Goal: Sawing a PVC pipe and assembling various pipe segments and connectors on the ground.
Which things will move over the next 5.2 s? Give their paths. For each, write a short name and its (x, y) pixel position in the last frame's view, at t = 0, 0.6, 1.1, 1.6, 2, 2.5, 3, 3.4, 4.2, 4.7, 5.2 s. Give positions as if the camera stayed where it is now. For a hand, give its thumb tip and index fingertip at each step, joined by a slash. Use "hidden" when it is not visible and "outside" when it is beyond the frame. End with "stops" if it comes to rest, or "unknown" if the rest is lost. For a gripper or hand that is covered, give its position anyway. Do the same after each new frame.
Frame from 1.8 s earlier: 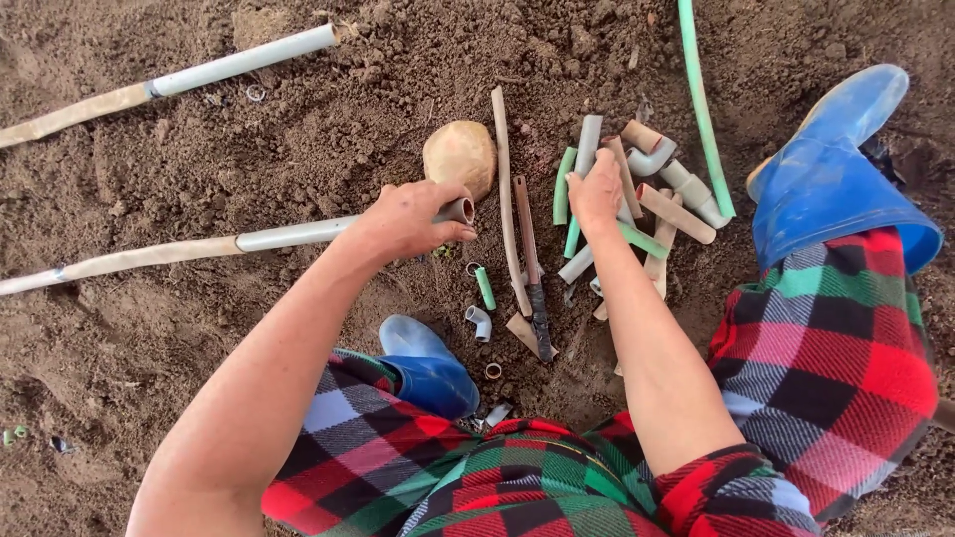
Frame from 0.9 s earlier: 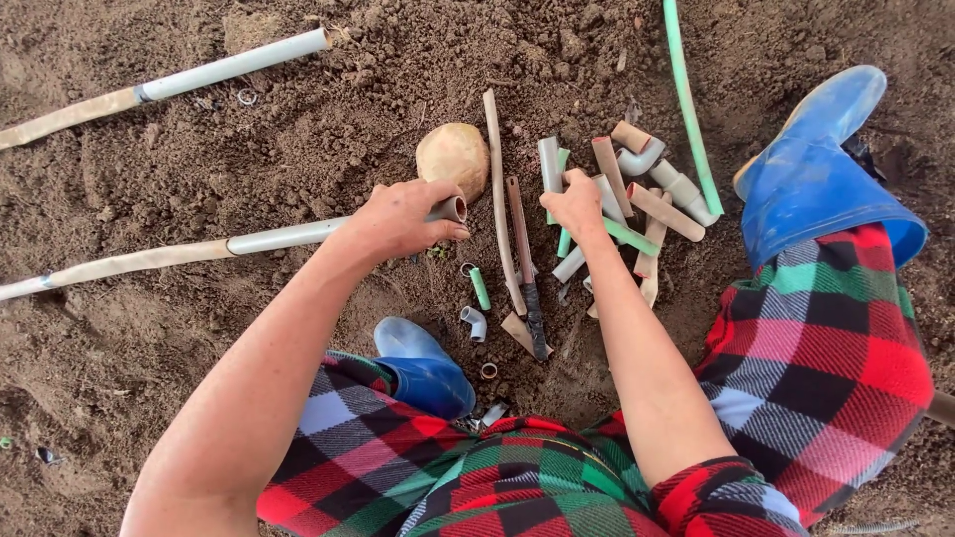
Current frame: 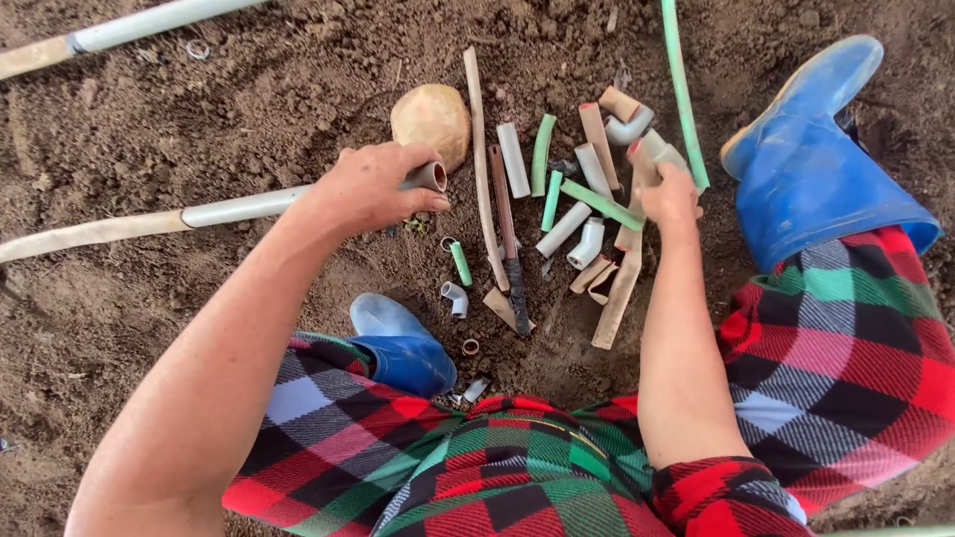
long gray PVC pipe with beige hose attached: (272, 203) (275, 199) (268, 205) (267, 204) (256, 205) (254, 210) (247, 210) (246, 203) (256, 201) (254, 206) (267, 206)
tan pipe segment: (657, 176) (633, 145) (555, 211) (555, 211) (555, 211) (555, 211) (555, 211) (555, 211) (598, 158) (677, 195) (668, 218)
thick green pipe segment: (601, 204) (601, 204) (597, 198) (576, 107) (496, 130) (470, 159) (444, 162) (452, 157) (462, 158) (460, 161) (468, 163)
left hand: (446, 202)/(443, 175) (450, 201)/(446, 172) (446, 202)/(441, 169) (449, 198)/(442, 169) (445, 195)/(434, 164) (440, 195)/(434, 163) (440, 185)/(441, 150) (446, 178)/(449, 156) (452, 181)/(461, 157) (451, 182)/(460, 161) (451, 187)/(456, 168)
right hand: (640, 186)/(654, 158) (624, 135)/(636, 127) (609, 210)/(608, 184) (566, 107)/(574, 92) (491, 129)/(502, 114) (451, 160)/(468, 143) (463, 139)/(468, 131) (547, 154)/(562, 130) (588, 152)/(603, 144) (668, 177)/(687, 176) (625, 199)/(641, 181)

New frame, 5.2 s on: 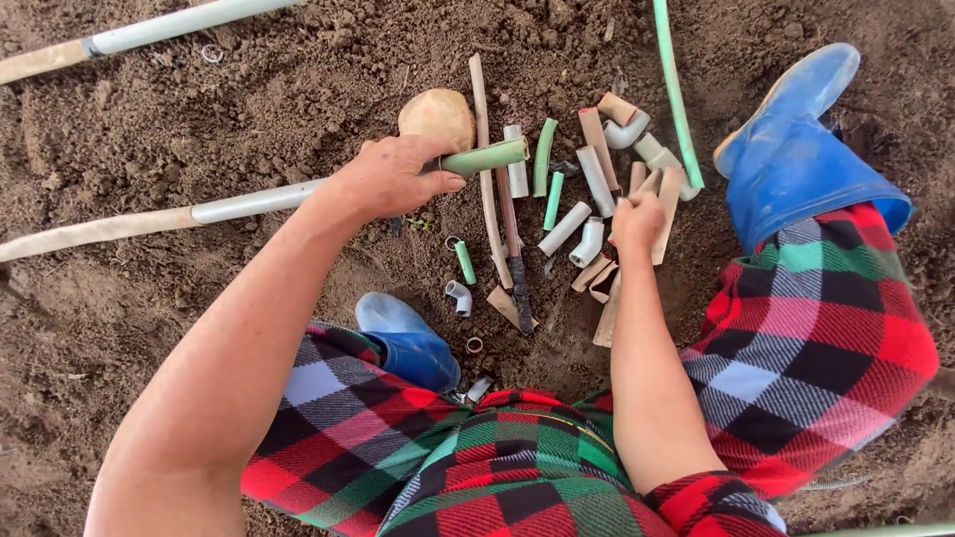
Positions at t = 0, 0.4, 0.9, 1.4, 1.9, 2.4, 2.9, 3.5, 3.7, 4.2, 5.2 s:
long gray PVC pipe with beige hose attached: (279, 198) (278, 197) (274, 198) (262, 205) (259, 208) (259, 209) (257, 209) (272, 203) stops
thick green pipe segment: (476, 158) (473, 161) (470, 159) (466, 155) (463, 156) (462, 157) (447, 163) (452, 165) hidden hidden hidden
gray PVC pipe segment: (595, 180) (591, 177) (599, 141) (586, 117) (568, 139) (563, 144) (515, 164) (497, 162) (494, 164) (489, 174) (480, 178)
left hand: (457, 184)/(461, 166) (455, 184)/(458, 168) (456, 181)/(459, 165) (448, 180)/(459, 152) (451, 179)/(458, 161) (448, 181)/(457, 163) (447, 182)/(458, 161) (427, 207)/(428, 164) (431, 196)/(425, 167) (433, 204)/(425, 176) (430, 198)/(433, 164)
right hand: (619, 204)/(635, 187) (586, 200)/(606, 189) (582, 155)/(595, 151) (562, 124)/(578, 100) (559, 139)/(570, 108) (553, 146)/(566, 110) (503, 165)/(519, 128) (495, 154)/(503, 139) (488, 156)/(497, 139) (478, 175)/(490, 142) (483, 175)/(490, 138)

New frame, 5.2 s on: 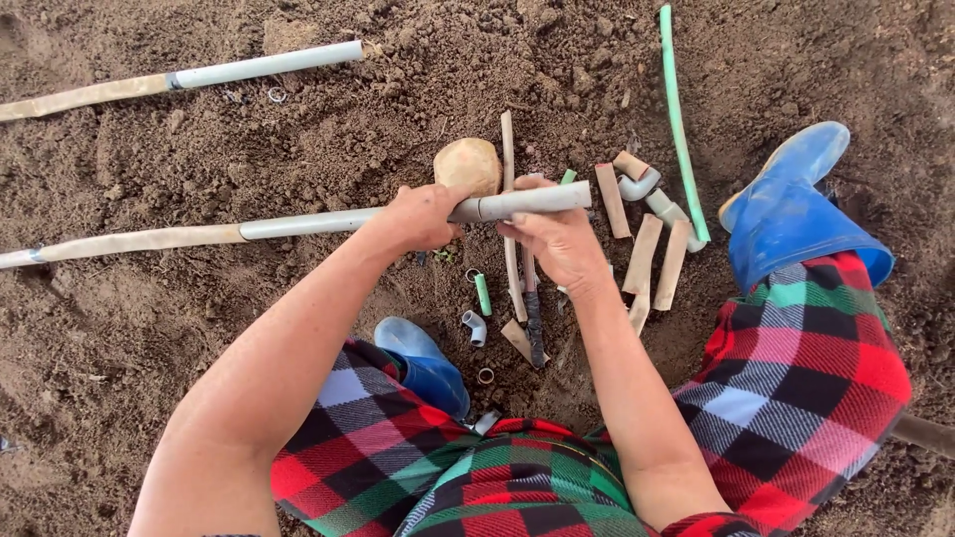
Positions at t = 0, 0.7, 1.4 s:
right hand: (516, 213)/(525, 183) (540, 198)/(547, 181) (539, 197)/(548, 182)

